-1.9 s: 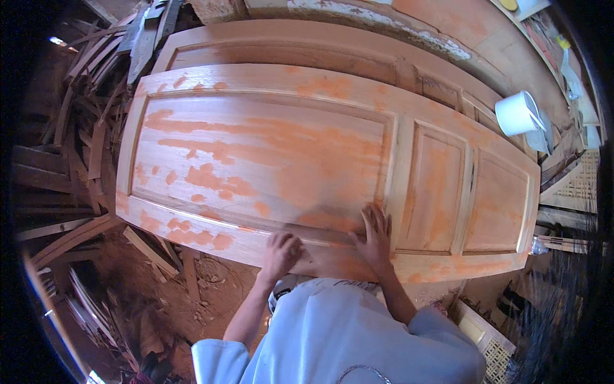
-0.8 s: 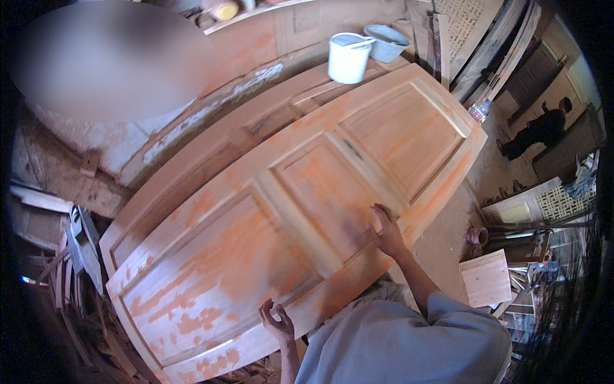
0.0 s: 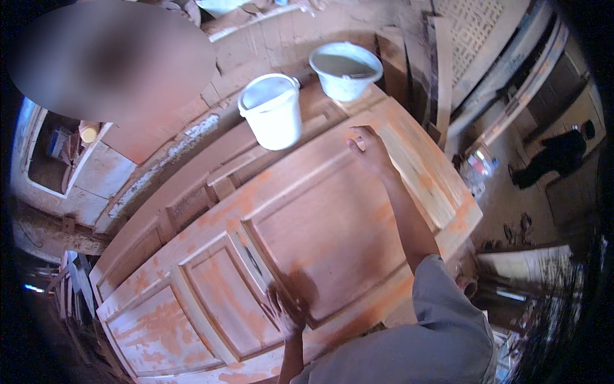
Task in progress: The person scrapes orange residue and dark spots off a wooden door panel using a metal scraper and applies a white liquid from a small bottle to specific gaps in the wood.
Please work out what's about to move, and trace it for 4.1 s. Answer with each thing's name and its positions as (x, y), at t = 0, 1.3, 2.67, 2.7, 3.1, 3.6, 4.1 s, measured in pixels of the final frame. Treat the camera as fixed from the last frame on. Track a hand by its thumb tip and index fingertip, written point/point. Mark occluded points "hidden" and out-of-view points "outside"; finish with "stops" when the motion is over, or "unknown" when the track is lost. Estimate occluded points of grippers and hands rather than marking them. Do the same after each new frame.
metal scraper with wooden handle: hidden (348, 90) (336, 337) (335, 338) (327, 336) (331, 338) (331, 340)
left hand: (299, 299)/(276, 289) (303, 305)/(281, 295) outside/(201, 380) outside/(202, 380) stops
right hand: (349, 140)/(351, 128) (347, 82)/(347, 78) (323, 333)/(331, 322) (322, 334)/(329, 324) (321, 336)/(325, 324) (320, 340)/(328, 326) (322, 340)/(329, 326)

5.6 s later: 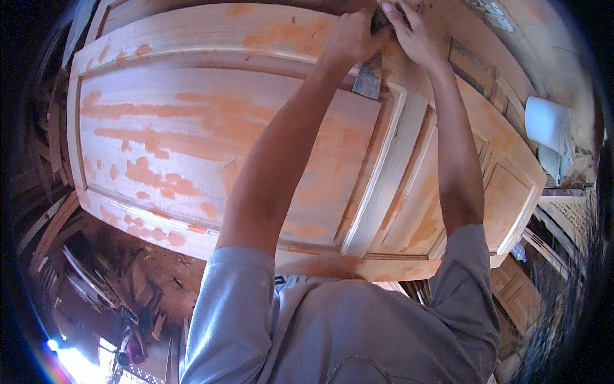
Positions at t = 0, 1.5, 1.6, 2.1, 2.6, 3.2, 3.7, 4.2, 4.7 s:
metal scraper with wooden handle: (372, 56) (383, 48) (361, 23) (216, 260) (244, 284) (144, 282) (97, 239) (66, 77) (98, 50)
left hand: (395, 30)/(374, 22) (403, 15)/(381, 9) outside (202, 254)/(215, 248) (250, 284)/(244, 277) (140, 279)/(143, 276) (90, 239)/(94, 230) (60, 73)/(66, 66) (97, 36)/(108, 30)
right hand: (392, 2)/(388, 3) (476, 14)/(466, 23) (487, 89)/(474, 89) (459, 232)/(451, 231) (375, 260)/(378, 257) (279, 230)/(293, 221) (290, 236)/(301, 224) (286, 243)/(297, 233) (221, 134)/(229, 123)

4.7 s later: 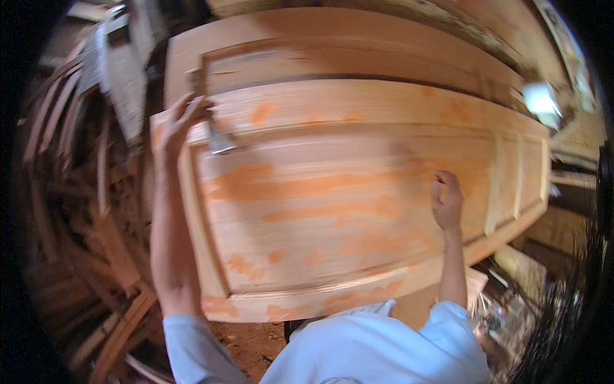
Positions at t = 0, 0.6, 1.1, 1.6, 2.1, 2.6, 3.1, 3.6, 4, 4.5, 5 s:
metal scraper with wooden handle: (208, 115) (218, 107) (226, 106) (221, 110) (210, 115) (216, 115) (199, 111) (213, 293) (236, 339) (272, 358) (308, 338)
left hand: (210, 92)/(215, 90) (217, 91)/(217, 92) (225, 92)/(223, 93) (219, 93)/(223, 97) (205, 103)/(208, 101) (215, 101)/(215, 104) (192, 101)/(198, 102) (199, 286)/(200, 275) (223, 338)/(228, 330) (261, 356)/(267, 348) (299, 337)/(303, 328)
right hand: (441, 186)/(443, 178) (361, 258)/(363, 248) (362, 147)/(362, 138) (207, 31)/(206, 40) (171, 61)/(182, 74) (180, 73)/(195, 84) (233, 39)/(242, 51) (403, 250)/(421, 232) (411, 248)/(419, 242) (404, 265)/(411, 256) (454, 268)/(456, 264)

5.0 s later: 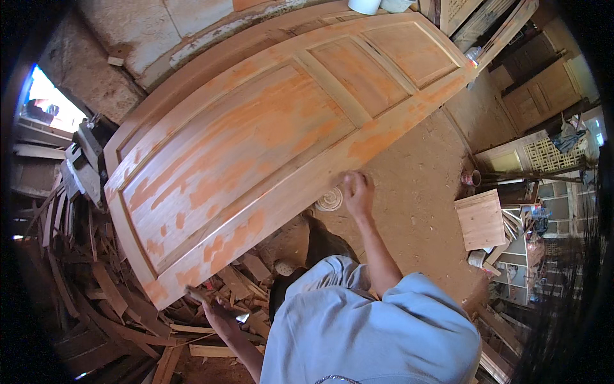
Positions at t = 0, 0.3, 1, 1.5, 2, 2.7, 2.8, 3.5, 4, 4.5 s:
metal scraper with wooden handle: (217, 304) (218, 243) (247, 224) (237, 261) (193, 290) (178, 304) (177, 305) (146, 269) (130, 240) (132, 211)
left hand: (201, 299)/(208, 294) (206, 237)/(215, 234) (242, 219)/(253, 220) (225, 256)/(233, 251) (190, 287)/(187, 284) (166, 316)/(172, 308) (166, 319)/(171, 313) (134, 271)/(139, 279) (119, 242)/(126, 250) (117, 216)/(120, 222)
right hand: (348, 179)/(351, 174) (380, 149)/(381, 147) (354, 129)/(355, 121) (340, 126)/(351, 113) (328, 150)/(336, 138) (346, 187)/(356, 177) (349, 182)/(360, 171) (348, 181)/(362, 166) (356, 182)/(368, 169) (352, 191)/(363, 177)

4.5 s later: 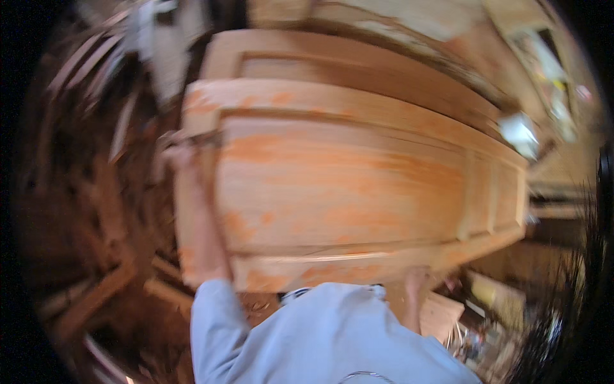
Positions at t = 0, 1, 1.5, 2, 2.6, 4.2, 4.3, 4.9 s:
metal scraper with wooden handle: (192, 140) (187, 145) (190, 143) (190, 138) (192, 133) (194, 214) (197, 213) (208, 208)
left hand: (170, 135)/(167, 141) (171, 136)/(157, 143) (177, 136)/(175, 142) (181, 128)/(180, 136) (186, 127)/(184, 132) (189, 210)/(186, 210) (191, 209)/(187, 209) (195, 206)/(192, 208)
right hand: (411, 267)/(423, 260) (416, 265)/(427, 259) (238, 130)/(231, 114) (122, 154)/(132, 142) (140, 157)/(143, 137) (134, 227)/(137, 206) (137, 228)/(138, 208) (138, 214)/(131, 198)

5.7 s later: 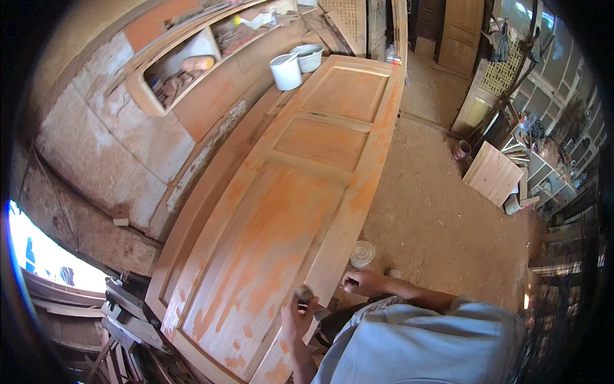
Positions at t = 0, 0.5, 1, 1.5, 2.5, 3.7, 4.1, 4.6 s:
metal scraper with wooden handle: (315, 305) (442, 219) (428, 173) (429, 107) (349, 59) (313, 72) (318, 76) (318, 78)
left hand: (314, 299)/(308, 294) (444, 236)/(451, 224) (432, 173)/(429, 161) (372, 114)/(363, 109) (375, 112)/(373, 112) (316, 81)/(312, 79) (315, 73)/(312, 77) (314, 74)/(314, 78)
right hand: (346, 289)/(345, 284) (439, 214)/(433, 222) (431, 169)/(424, 176) (423, 100)/(420, 104) (347, 50)/(347, 51) (305, 64)/(304, 69) (308, 68)/(305, 71) (303, 54)/(304, 61)

